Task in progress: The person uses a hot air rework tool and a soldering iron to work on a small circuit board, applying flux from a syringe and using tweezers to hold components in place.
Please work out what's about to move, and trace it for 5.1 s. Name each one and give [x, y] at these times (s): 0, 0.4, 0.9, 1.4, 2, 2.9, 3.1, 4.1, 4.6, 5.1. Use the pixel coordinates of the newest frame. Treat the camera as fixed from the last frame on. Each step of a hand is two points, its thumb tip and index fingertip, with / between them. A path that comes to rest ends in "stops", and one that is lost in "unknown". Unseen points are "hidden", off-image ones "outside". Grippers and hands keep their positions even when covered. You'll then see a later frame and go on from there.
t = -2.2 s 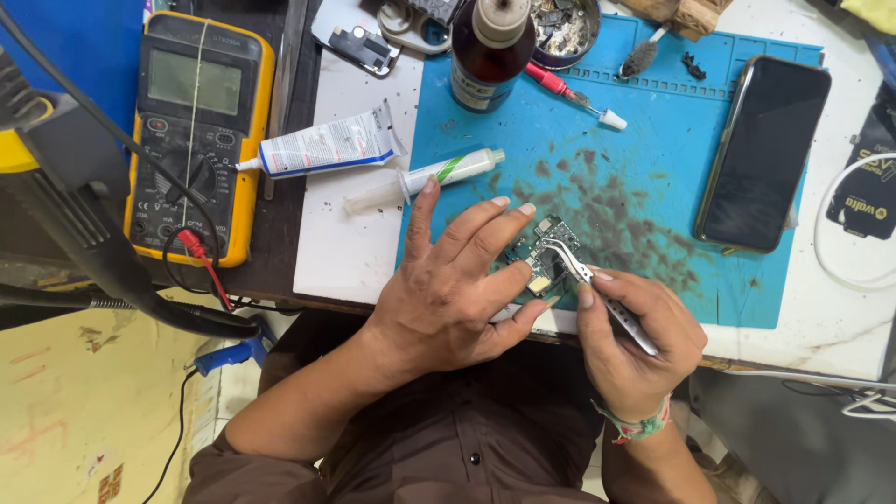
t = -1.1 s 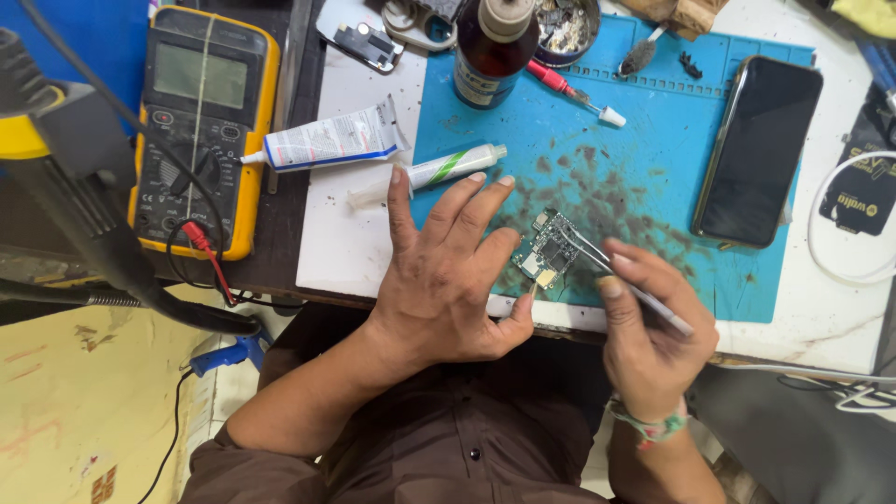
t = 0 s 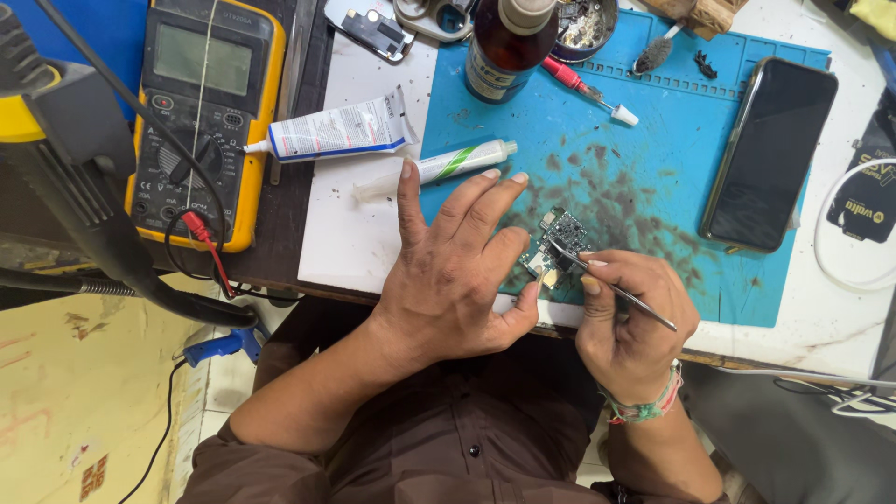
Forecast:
small green circuit board: [554, 246] [555, 246] [554, 247] [554, 247] [555, 247] [555, 246] [556, 247] [559, 259] [559, 259] [549, 268]
curved metal tweezers: [610, 284] [614, 284] [613, 282] [611, 284] [614, 286] [621, 283] [621, 284] [647, 217] stops
left hand: [532, 289]/[515, 245] [532, 289]/[515, 245] [532, 289]/[515, 245] [531, 289]/[516, 246] [531, 289]/[516, 245] [533, 288]/[515, 244] [533, 288]/[514, 246] [552, 309]/[527, 246] [548, 300]/[523, 237] [558, 309]/[503, 247]

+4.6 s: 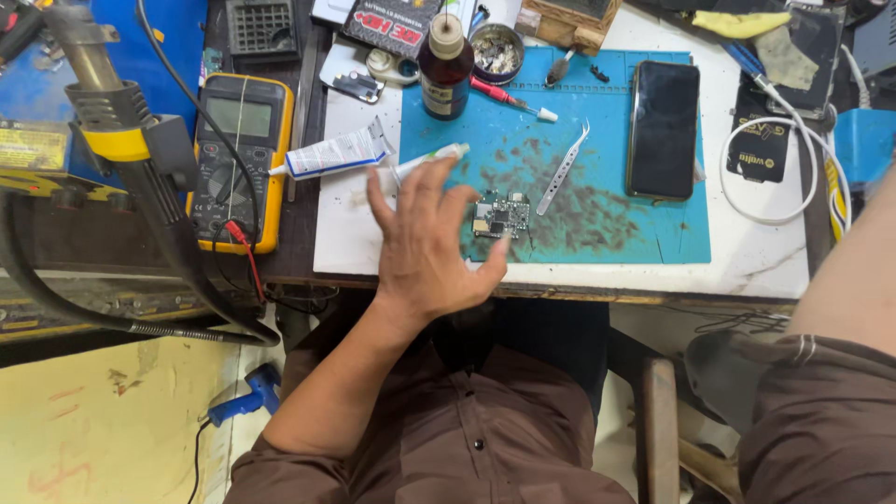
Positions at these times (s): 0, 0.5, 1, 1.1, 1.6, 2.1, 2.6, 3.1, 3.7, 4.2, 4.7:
green-handled soldering iron: hidden hidden [597, 262] [594, 257] [588, 284] [579, 280] [579, 277] [575, 275] [576, 275] [577, 276] [588, 270]

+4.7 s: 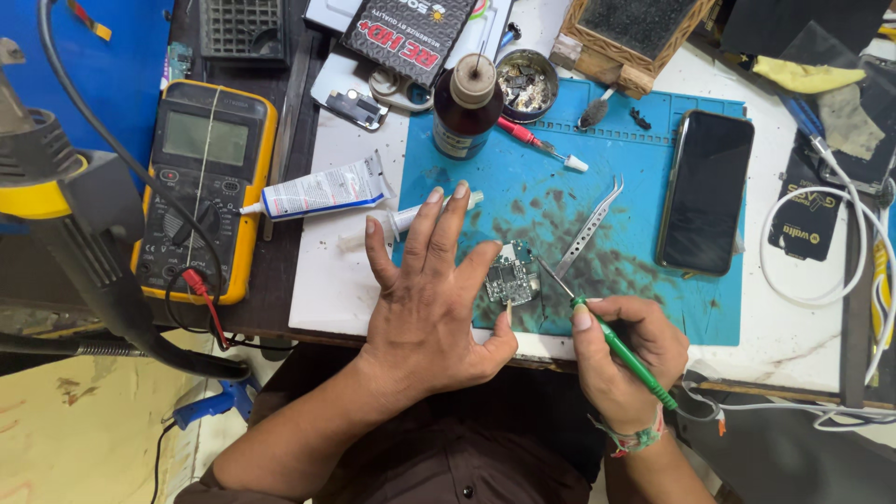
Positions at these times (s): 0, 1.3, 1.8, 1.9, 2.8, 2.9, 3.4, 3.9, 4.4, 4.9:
green-handled soldering iron: [616, 343] [606, 356] [608, 358] [606, 360] [609, 358] [610, 357] [609, 355] [610, 355] [610, 360] [624, 347]
left hand: [505, 320]/[490, 249] [502, 318]/[472, 269] [502, 317]/[472, 270] [502, 317]/[472, 269] [503, 314]/[473, 267] [504, 315]/[473, 267] [504, 314]/[474, 266] [504, 313]/[473, 266] [505, 314]/[474, 267] [507, 320]/[484, 258]
right hand: [586, 310]/[597, 303] [565, 324]/[579, 324] [566, 324]/[581, 323] [566, 325]/[580, 325] [570, 321]/[584, 323] [571, 320]/[585, 321] [571, 319]/[584, 320] [572, 319]/[585, 320] [569, 323]/[583, 323] [593, 313]/[607, 307]

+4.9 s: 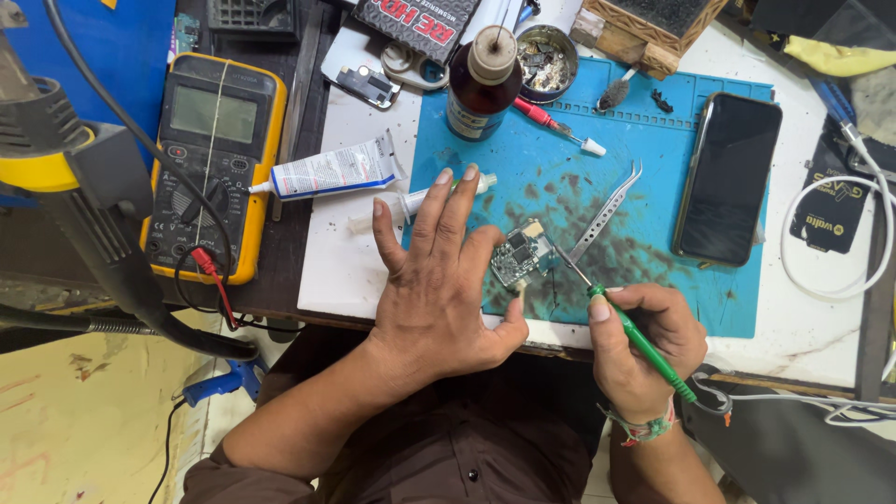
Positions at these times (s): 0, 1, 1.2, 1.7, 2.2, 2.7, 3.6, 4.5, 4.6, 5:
green-handled soldering iron: [633, 333] [630, 344] [624, 351] [607, 345] stops
right hand: [603, 299]/[617, 292] [595, 309]/[610, 302] [583, 313]/[596, 310] [565, 311]/[578, 307] stops

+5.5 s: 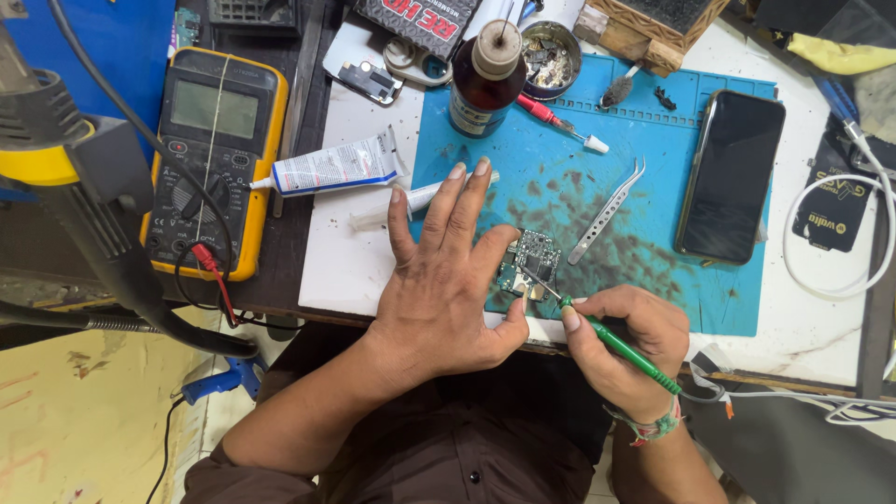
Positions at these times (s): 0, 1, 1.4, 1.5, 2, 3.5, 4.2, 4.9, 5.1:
green-handled soldering iron: [612, 340] [621, 333] [617, 332] [617, 335] [618, 334] [626, 337] [644, 329] [627, 340] [625, 339]
right hand: [571, 311]/[582, 306] [577, 307]/[585, 299] [575, 306]/[584, 299] [574, 308]/[583, 299] [576, 309]/[586, 301] [585, 308]/[594, 302] [611, 297]/[627, 290] [585, 310]/[598, 306] [582, 307]/[594, 305]

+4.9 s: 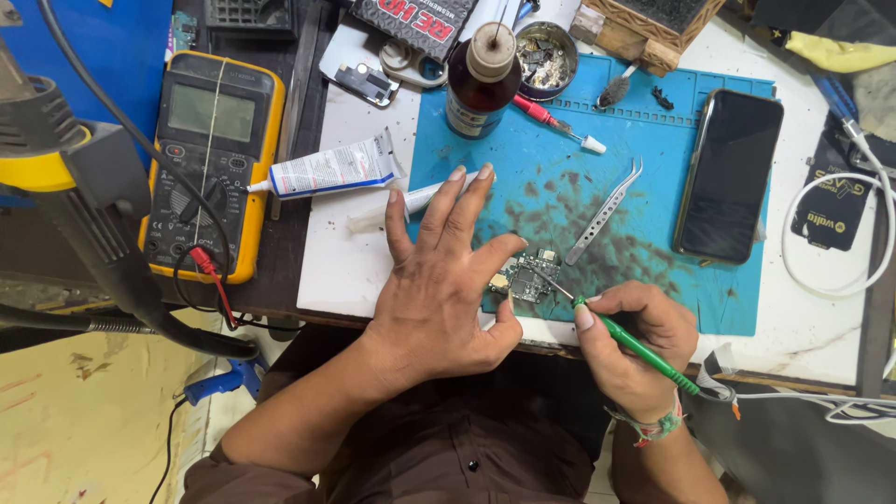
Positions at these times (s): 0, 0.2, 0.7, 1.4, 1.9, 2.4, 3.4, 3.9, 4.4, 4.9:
left hand: [506, 312]/[514, 250] [506, 311]/[507, 257] [509, 312]/[507, 264] [512, 309]/[506, 276] [510, 299]/[501, 268] [508, 293]/[501, 267] [517, 306]/[501, 270] stops

